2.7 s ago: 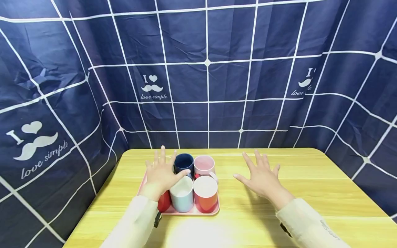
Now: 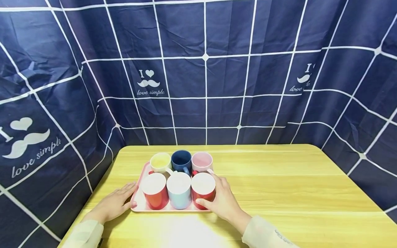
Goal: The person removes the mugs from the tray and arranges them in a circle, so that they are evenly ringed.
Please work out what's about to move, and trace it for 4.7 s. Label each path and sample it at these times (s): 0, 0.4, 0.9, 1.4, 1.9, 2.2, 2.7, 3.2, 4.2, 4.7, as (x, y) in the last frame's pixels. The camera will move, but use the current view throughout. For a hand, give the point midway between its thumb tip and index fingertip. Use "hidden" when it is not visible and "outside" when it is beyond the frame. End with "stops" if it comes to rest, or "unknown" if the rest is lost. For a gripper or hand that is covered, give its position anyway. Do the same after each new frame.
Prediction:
red mug with white inside: (203, 189) (203, 190) (205, 189) (216, 180) (237, 159) (252, 155) (264, 153) (264, 150) (258, 151) (256, 154)
right hand: (208, 188) (208, 188) (209, 187) (222, 176) (247, 155) (261, 151) (273, 149) (272, 146) (265, 148) (263, 151)

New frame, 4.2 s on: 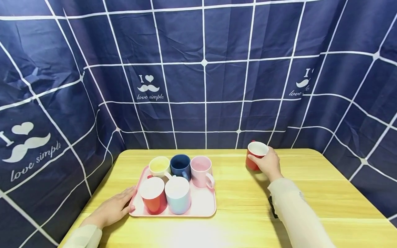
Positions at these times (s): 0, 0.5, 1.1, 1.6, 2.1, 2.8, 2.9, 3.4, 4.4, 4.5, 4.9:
right hand: (264, 152) (262, 155) (265, 152) (266, 137) (254, 131) (220, 146) (217, 148) (199, 165) (186, 192) (185, 193) (182, 194)

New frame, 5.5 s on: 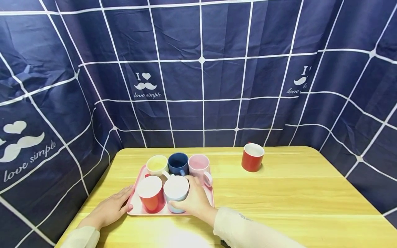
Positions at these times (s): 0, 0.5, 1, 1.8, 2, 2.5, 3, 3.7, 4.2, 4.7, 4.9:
light blue mug: (177, 194) (180, 189) (187, 168) (223, 149) (229, 149) (239, 155) (241, 165) (239, 169) (238, 167) stops
right hand: (181, 192) (184, 186) (193, 166) (230, 146) (237, 146) (246, 152) (249, 162) (247, 167) stops

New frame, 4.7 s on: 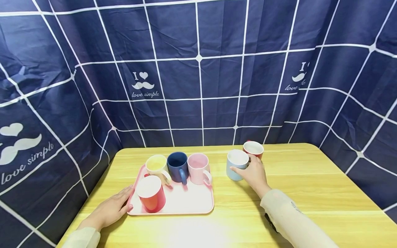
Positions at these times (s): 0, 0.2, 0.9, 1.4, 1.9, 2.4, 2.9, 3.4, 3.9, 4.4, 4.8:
right hand: (245, 163) (245, 164) (246, 162) (249, 154) (240, 134) (210, 136) (184, 151) (167, 171) (155, 186) (152, 190) (152, 190)

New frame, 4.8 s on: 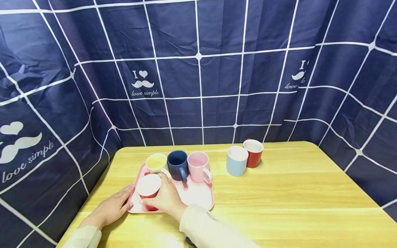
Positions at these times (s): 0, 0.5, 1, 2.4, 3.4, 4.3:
red mug with white inside: (150, 192) (147, 191) (142, 173) (232, 115) (275, 131) (278, 148)
right hand: (152, 188) (149, 187) (145, 169) (239, 108) (284, 125) (287, 142)

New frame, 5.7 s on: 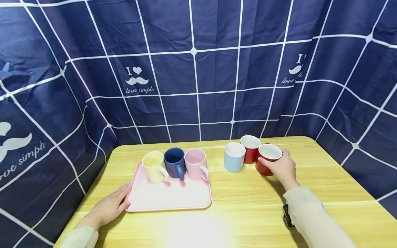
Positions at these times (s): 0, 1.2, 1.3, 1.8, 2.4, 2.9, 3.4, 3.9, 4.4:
right hand: (276, 154) (284, 138) (284, 133) (262, 117) (227, 141) (214, 164) (209, 173) stops

